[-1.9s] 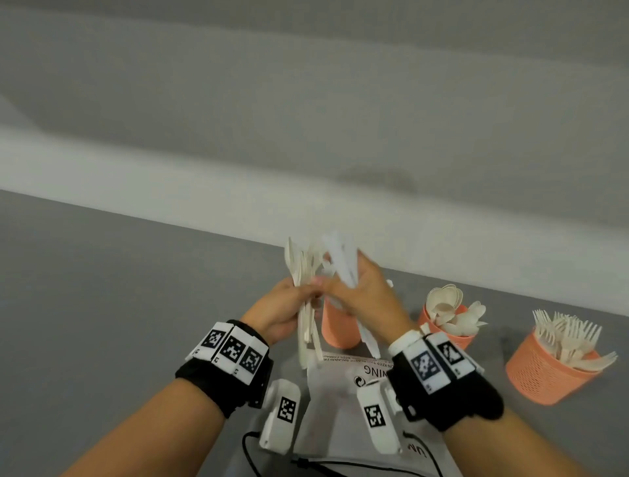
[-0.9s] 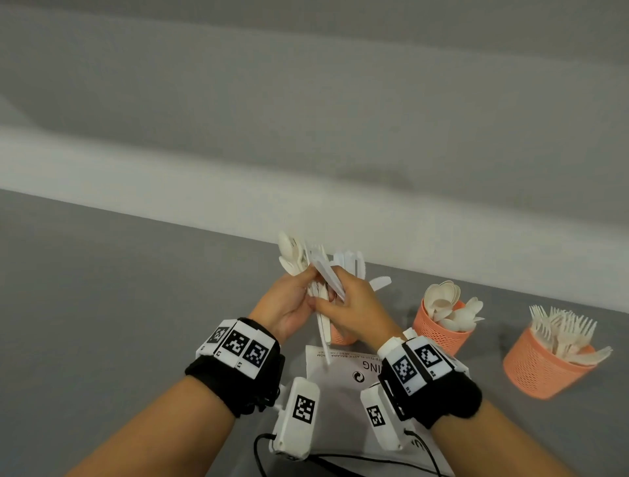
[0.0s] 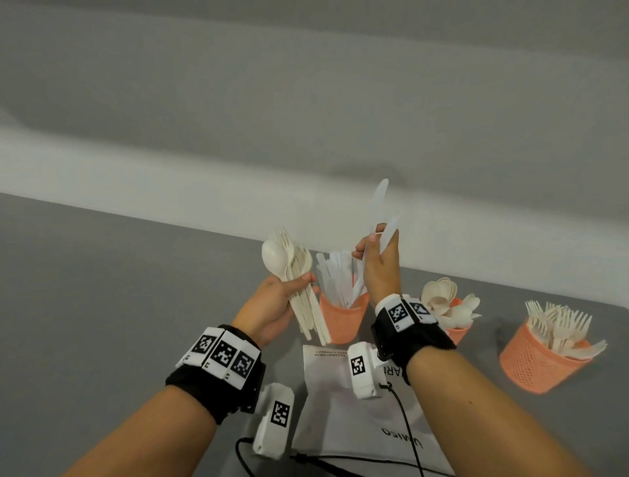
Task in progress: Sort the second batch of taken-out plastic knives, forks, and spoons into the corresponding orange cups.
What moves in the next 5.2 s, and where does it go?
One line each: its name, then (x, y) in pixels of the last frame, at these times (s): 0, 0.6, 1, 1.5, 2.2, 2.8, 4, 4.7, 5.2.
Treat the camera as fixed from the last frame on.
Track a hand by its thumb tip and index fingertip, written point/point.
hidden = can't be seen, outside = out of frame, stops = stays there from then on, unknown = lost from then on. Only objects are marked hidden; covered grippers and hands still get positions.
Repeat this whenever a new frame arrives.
bunch of white plastic cutlery: (298, 285) (298, 290) (307, 294) (339, 289) (418, 312) (491, 338) (520, 330) (507, 327) (520, 289)
few white plastic forks: hidden hidden hidden (364, 302) (462, 306) (553, 316) (613, 295) (582, 307) hidden
left hand: (309, 275)/(314, 273) (309, 278)/(316, 279) (319, 278)/(328, 276) (352, 272)/(368, 272) (445, 290)/(452, 299) (519, 329)/(525, 332) (540, 314)/(543, 313) (527, 320)/(536, 321) (491, 291)/(462, 255)
right hand: (377, 232)/(372, 229) (361, 226)/(356, 240) (344, 252)/(352, 243) (345, 297)/(343, 290) (451, 303)/(444, 315) (531, 308)/(513, 311) (565, 291)/(585, 296) (565, 286)/(562, 280) (547, 272)/(541, 260)

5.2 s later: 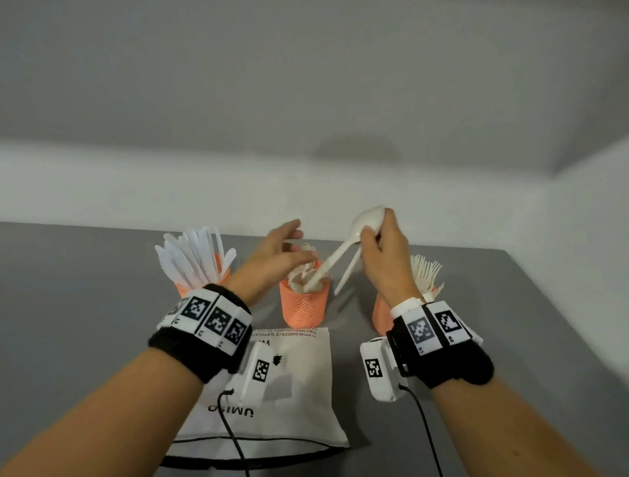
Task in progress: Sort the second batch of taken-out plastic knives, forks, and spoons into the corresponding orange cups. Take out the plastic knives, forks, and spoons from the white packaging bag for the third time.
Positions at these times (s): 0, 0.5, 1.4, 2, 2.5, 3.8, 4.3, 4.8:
white packaging bag: (260, 395) (260, 395) (260, 395) (248, 389) (216, 379) (227, 385) (225, 378) (241, 376)
bunch of white plastic cutlery: (349, 246) (320, 243) (299, 272) hidden hidden hidden hidden hidden
bunch of white plastic cutlery: hidden hidden hidden hidden (241, 383) (263, 384) (243, 377) (208, 421)
left hand: (319, 251)/(302, 219) (322, 302)/(281, 246) (322, 303)/(284, 249) (216, 414)/(224, 393) (223, 395)/(234, 396) (225, 398)/(234, 361) (212, 377)/(218, 372) (200, 410)/(210, 400)
right hand: (369, 225)/(367, 214) (336, 233)/(330, 214) (299, 267)/(293, 264) (282, 450)/(259, 395) (274, 348)/(254, 335) (278, 361)/(257, 344) (262, 370)/(243, 346) (287, 381)/(253, 369)

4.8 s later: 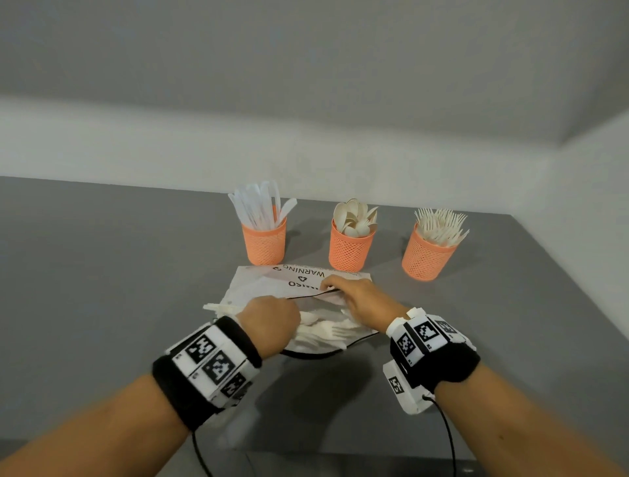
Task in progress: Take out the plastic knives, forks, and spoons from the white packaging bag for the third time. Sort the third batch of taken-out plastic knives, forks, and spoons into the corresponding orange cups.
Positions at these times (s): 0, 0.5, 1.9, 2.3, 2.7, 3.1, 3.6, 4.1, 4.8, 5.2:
white packaging bag: (295, 307) (304, 317) (301, 324) stops
bunch of white plastic cutlery: (290, 325) (298, 277) (300, 218) (271, 207) (257, 212) (246, 196) (244, 202) (222, 207) (178, 217) (216, 224)
few white plastic knives: hidden hidden (318, 230) (299, 215) (297, 215) (268, 210) (272, 212) (278, 211) (259, 248) (250, 176)
left hand: (285, 315)/(288, 311) (281, 324)/(277, 325) (327, 235)/(340, 223) (294, 209)/(298, 214) (276, 214)/(282, 212) (275, 203)/(281, 201) (264, 200)/(275, 200) (246, 203)/(246, 201) (205, 214)/(200, 216) (238, 219)/(250, 221)
right hand: (348, 299)/(319, 289) (322, 336)/(320, 338) (316, 206)/(317, 219) (298, 190)/(293, 209) (284, 188)/(277, 192) (248, 235)/(257, 204) (265, 225)/(263, 220) (263, 209)/(259, 206) (266, 270)/(268, 264) (246, 196)/(247, 198)

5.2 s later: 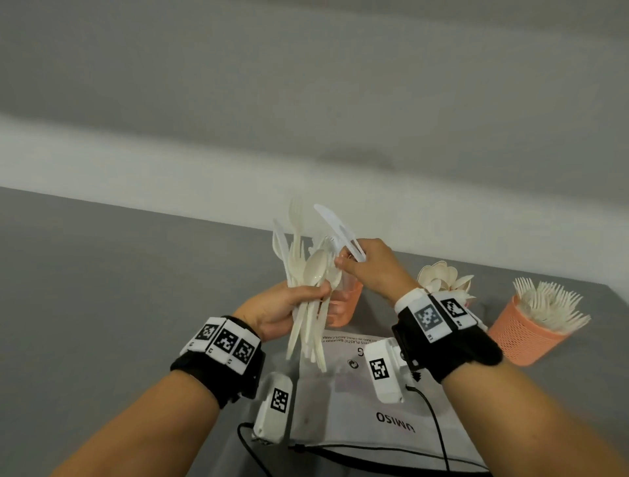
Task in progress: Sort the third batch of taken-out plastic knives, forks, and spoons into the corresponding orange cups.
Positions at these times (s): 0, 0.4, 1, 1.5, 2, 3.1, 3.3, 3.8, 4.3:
bunch of white plastic cutlery: (308, 290) (316, 281) (300, 281) (282, 264) (290, 272) (290, 288) (296, 285) (316, 285) (341, 291)
few white plastic knives: (344, 236) (329, 239) (354, 240) (382, 197) (341, 252) (379, 230) hidden hidden hidden
left hand: (332, 286)/(346, 290) (344, 288)/(343, 289) (319, 264)/(324, 273) (308, 258)/(300, 262) (317, 271)/(321, 265) (311, 295)/(310, 304) (321, 290)/(320, 300) (341, 284)/(347, 285) (367, 300)/(376, 295)
right hand: (337, 257)/(338, 260) (306, 239)/(318, 246) (345, 211)/(332, 228) (358, 194)/(359, 209) (328, 246)/(334, 245) (409, 193)/(406, 194) (361, 247)/(357, 249) (341, 258)/(337, 274) (401, 244)/(388, 250)

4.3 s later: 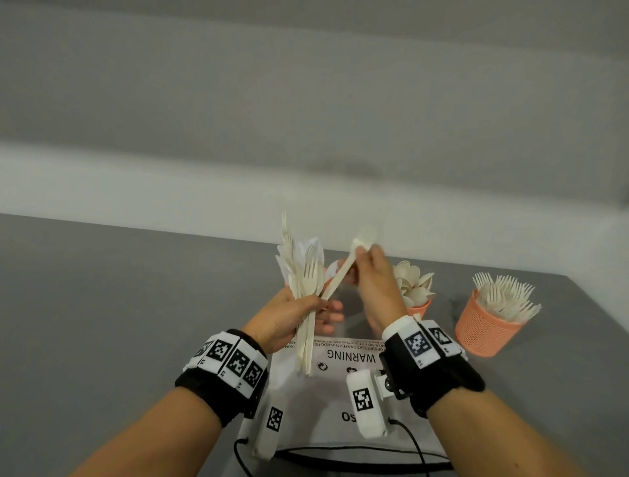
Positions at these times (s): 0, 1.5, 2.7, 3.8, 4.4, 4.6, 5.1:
bunch of white plastic cutlery: (304, 295) (318, 289) (439, 305) (451, 303) (477, 257) (477, 256) (440, 247)
few white plastic forks: (349, 264) (393, 264) (531, 269) hidden hidden hidden hidden
left hand: (328, 301)/(338, 296) (337, 280)/(349, 285) (461, 283)/(467, 284) (466, 283)/(470, 292) (428, 243)/(403, 238) (427, 306)/(389, 265) (426, 312)/(396, 269)
right hand: (357, 246)/(346, 253) (372, 235)/(375, 245) (505, 260)/(517, 262) (513, 270)/(500, 258) (459, 252)/(464, 240) (459, 237)/(474, 248) (420, 245)/(434, 224)

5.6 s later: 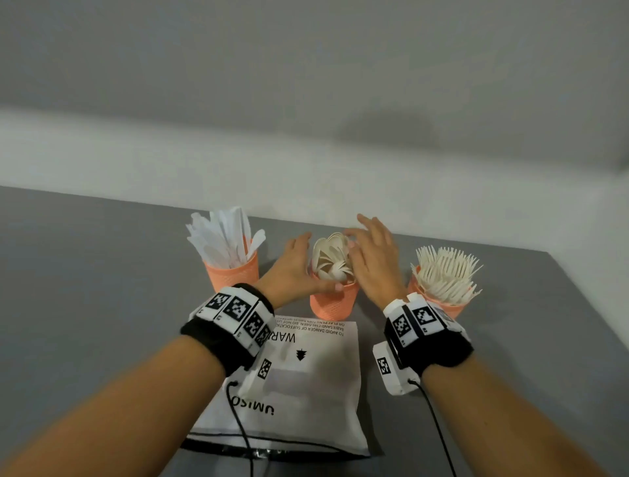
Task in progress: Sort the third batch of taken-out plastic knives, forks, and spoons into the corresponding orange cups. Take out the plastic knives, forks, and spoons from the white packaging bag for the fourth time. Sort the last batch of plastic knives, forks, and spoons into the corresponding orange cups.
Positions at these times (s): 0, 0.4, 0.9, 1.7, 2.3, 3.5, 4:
white packaging bag: (280, 386) (268, 382) (234, 346) (247, 361) (251, 359) (271, 379) (271, 379)
bunch of white plastic cutlery: hidden hidden (262, 358) (305, 344) (256, 360) (231, 327) (263, 303)
left hand: (343, 287)/(313, 233) (242, 418)/(262, 373) (231, 360)/(243, 357) (285, 342)/(292, 321) (263, 351)/(266, 342) (250, 297)/(253, 321) (269, 271)/(282, 290)
right hand: (351, 238)/(341, 236) (298, 331)/(301, 323) (295, 318)/(288, 312) (300, 319)/(288, 314) (304, 313)/(299, 317) (263, 328)/(265, 332) (275, 310)/(274, 300)

